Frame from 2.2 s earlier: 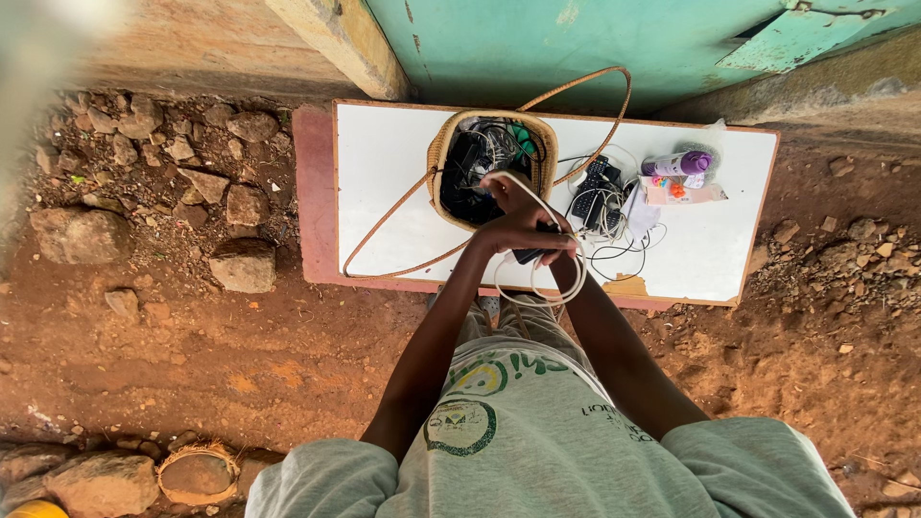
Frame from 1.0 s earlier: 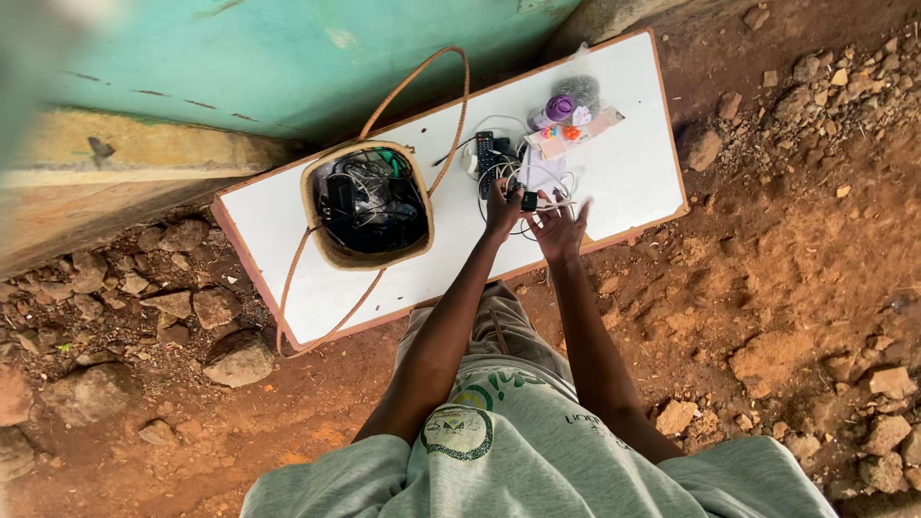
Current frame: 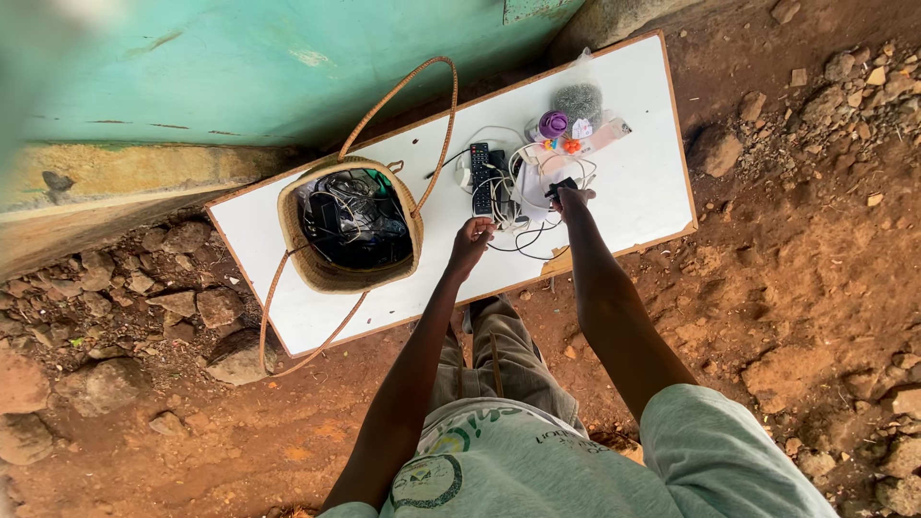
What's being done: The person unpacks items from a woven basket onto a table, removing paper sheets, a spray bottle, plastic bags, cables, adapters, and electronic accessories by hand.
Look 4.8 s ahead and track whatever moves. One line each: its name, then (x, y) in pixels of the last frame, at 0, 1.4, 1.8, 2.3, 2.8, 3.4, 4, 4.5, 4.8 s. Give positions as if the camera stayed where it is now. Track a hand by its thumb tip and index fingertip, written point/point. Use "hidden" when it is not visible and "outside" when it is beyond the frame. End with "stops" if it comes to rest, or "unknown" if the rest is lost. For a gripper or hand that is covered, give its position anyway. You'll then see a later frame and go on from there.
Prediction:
black power adapter with white cable: (563, 190) (570, 171) stops
black pen: hidden hidden hidden hidden (390, 241) (485, 218) (546, 190) stops
left hand: (490, 228)/(491, 222) (321, 282)/(327, 274) (320, 283)/(326, 273) (328, 275)/(333, 268) (370, 268)/(364, 264) (481, 261)/(480, 244) (494, 255)/(493, 239) (453, 269)/(453, 258) (394, 276)/(398, 275)
right hand: (555, 180)/(584, 181) (375, 266)/(364, 243) (370, 261)/(371, 243) (372, 251)/(369, 251) (377, 244)/(378, 236) (480, 233)/(478, 236) (538, 208)/(537, 206) (516, 220)/(533, 207) (458, 234)/(462, 224)

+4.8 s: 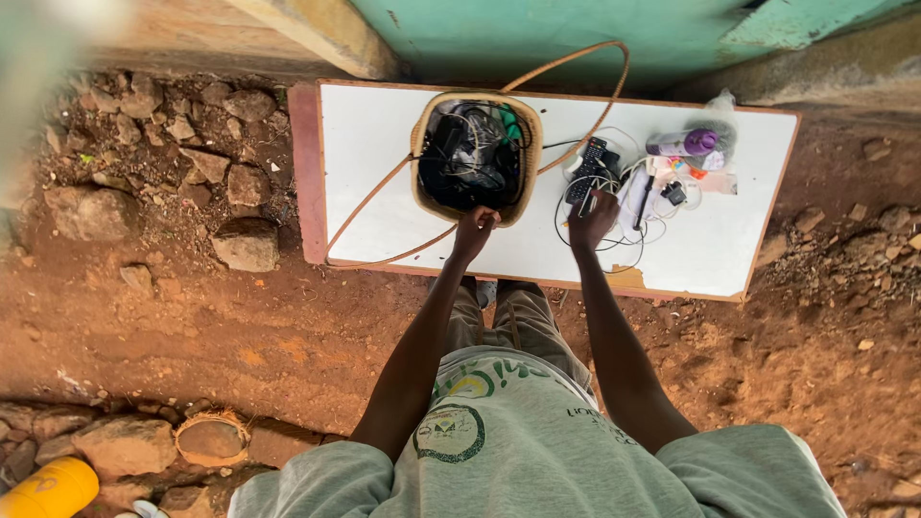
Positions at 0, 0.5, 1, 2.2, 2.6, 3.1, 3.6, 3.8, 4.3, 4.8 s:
clear plastic bag: (476, 141) (476, 141) (476, 141) (479, 140) (468, 141) (483, 163) (481, 160) (482, 159) (475, 158) (471, 162)
left hand: (497, 214)/(497, 215) (444, 199)/(448, 197) (450, 202)/(453, 198) (451, 196)/(456, 192) (463, 193)/(460, 180) (469, 173)/(471, 170) (447, 146)/(448, 158) (443, 147)/(446, 159) (458, 165)/(459, 160) (479, 202)/(480, 200)
right hand: (581, 199)/(593, 190) (474, 153)/(495, 125) (487, 167)/(499, 123) (493, 146)/(497, 157) (486, 153)/(490, 158) (498, 156)/(501, 170) (498, 205)/(515, 176) (498, 208)/(524, 176) (497, 173)/(512, 158) (496, 175)/(504, 162)

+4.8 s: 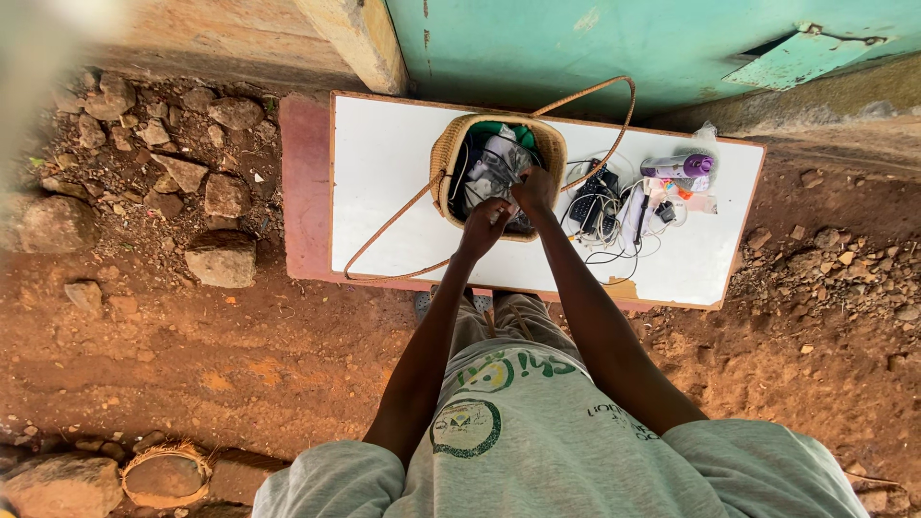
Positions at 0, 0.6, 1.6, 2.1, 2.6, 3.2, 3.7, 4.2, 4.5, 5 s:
clear plastic bag: (497, 173) (508, 197) (504, 194) (515, 179) (509, 186) (522, 177) (538, 175) (530, 183) (532, 182) (512, 178)
short dark strap: hidden hidden hidden hidden hidden (576, 141) (608, 143) (578, 146) (584, 148) (554, 143)
left hand: (510, 209)/(509, 208) (499, 160)/(489, 135) (476, 163)/(471, 148) (482, 171)/(478, 171) (498, 149)/(498, 149) (494, 190)/(479, 147) (511, 186)/(497, 140) (504, 191)/(502, 143) (500, 185)/(481, 131) (484, 161)/(475, 155)
right hand: (516, 187)/(523, 175) (529, 202)/(518, 200) (524, 197)/(522, 193) (552, 169)/(551, 163) (538, 195)/(538, 183) (571, 170)/(563, 166) (592, 156)/(598, 144) (570, 177)/(583, 184) (575, 178)/(588, 165) (561, 173)/(553, 173)

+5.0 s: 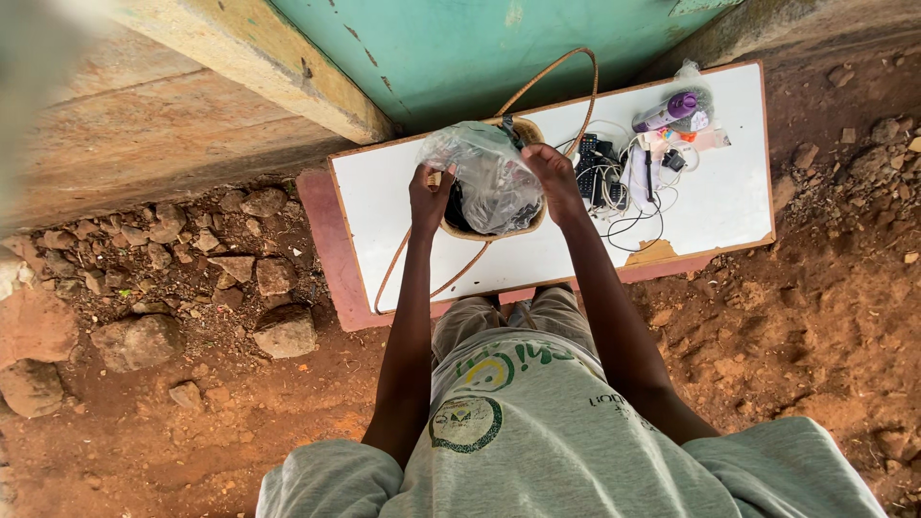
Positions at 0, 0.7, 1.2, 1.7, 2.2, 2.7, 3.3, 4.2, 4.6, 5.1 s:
clear plastic bag: (485, 176) (468, 181) (474, 191) (467, 190) (483, 175) (588, 181) (690, 193) (661, 182) stops
short dark strap: (511, 131) (505, 164) (528, 142) (529, 173) hidden hidden hidden hidden hidden hidden
left hand: (454, 169)/(447, 166) (496, 181)/(485, 188) (490, 190)/(480, 193) (452, 192)/(451, 196) (450, 195)/(450, 185) (589, 172)/(603, 167) (642, 188)/(630, 196) (552, 205)/(548, 204) (464, 216)/(464, 216) (460, 221)/(461, 217)
right hand: (527, 156)/(521, 158) (521, 161)/(521, 165) (553, 134)/(549, 134) (535, 170)/(534, 166) (538, 190)/(546, 161) (597, 209)/(587, 198) (750, 192)/(749, 192) (675, 167)/(710, 179) (632, 174)/(676, 187) (499, 191)/(516, 168)

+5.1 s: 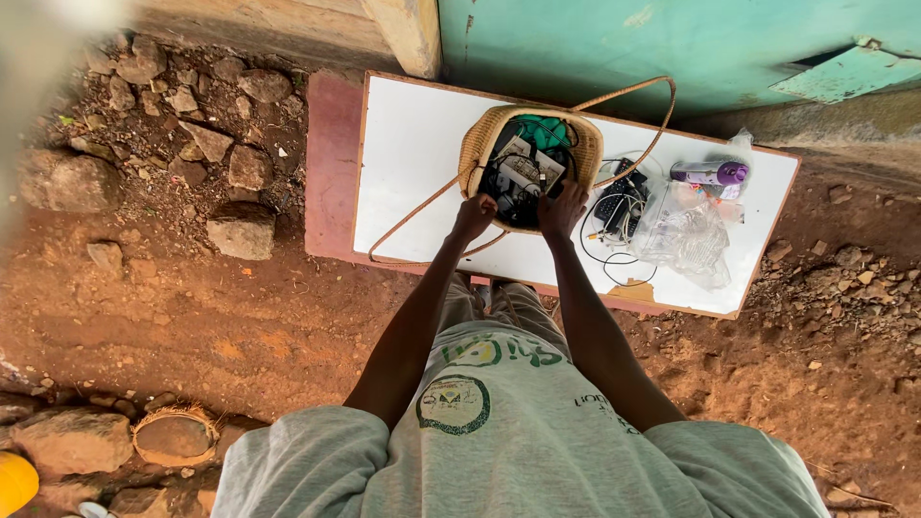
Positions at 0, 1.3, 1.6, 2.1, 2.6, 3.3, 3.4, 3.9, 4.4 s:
coiled black cable: (511, 180) (524, 181) (525, 184) (546, 187) (565, 168) (564, 161) (566, 161) (567, 151) (576, 153)
left hand: (494, 207)/(496, 204) (506, 204)/(503, 189) (518, 200)/(502, 175) (535, 183)/(540, 167) (550, 168)/(560, 163) (561, 138)/(573, 127) (562, 137)/(574, 124) (559, 119)/(567, 114) (545, 186)/(554, 173)
right hand: (543, 192)/(568, 177) (545, 205)/(549, 199) (544, 222)/(547, 219) (536, 228)/(544, 227) (543, 216)/(524, 218) (546, 207)/(557, 188) (538, 209)/(549, 184) (572, 176)/(564, 177) (590, 164)/(583, 156)

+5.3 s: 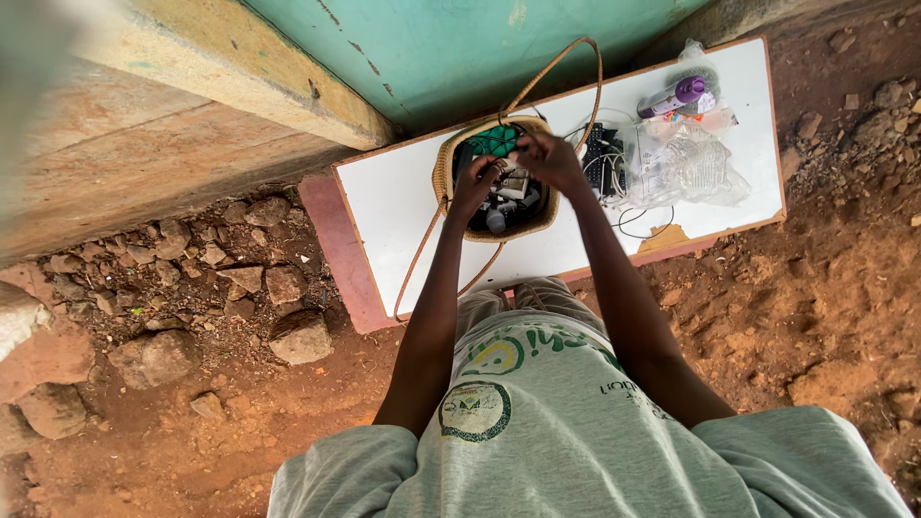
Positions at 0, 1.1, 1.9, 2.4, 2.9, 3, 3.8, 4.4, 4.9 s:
coiled black cable: (518, 137) (509, 132) (467, 157) (479, 151) (550, 162) (566, 166) (665, 157) (648, 163) (648, 163)
left hand: (499, 166)/(504, 164) (493, 175)/(465, 154) (462, 134)/(477, 132) (459, 130)/(467, 132) (494, 150)/(503, 150) (515, 155)/(521, 155) (638, 184)/(622, 167) (553, 197)/(552, 189) (471, 217)/(475, 213)
right hand: (514, 158)/(522, 146) (531, 127)/(542, 139) (516, 172)/(517, 158) (530, 140)/(520, 141) (585, 165)/(578, 172) (605, 162)/(595, 169) (675, 165)/(710, 131) (623, 171)/(662, 137) (489, 218)/(485, 194)

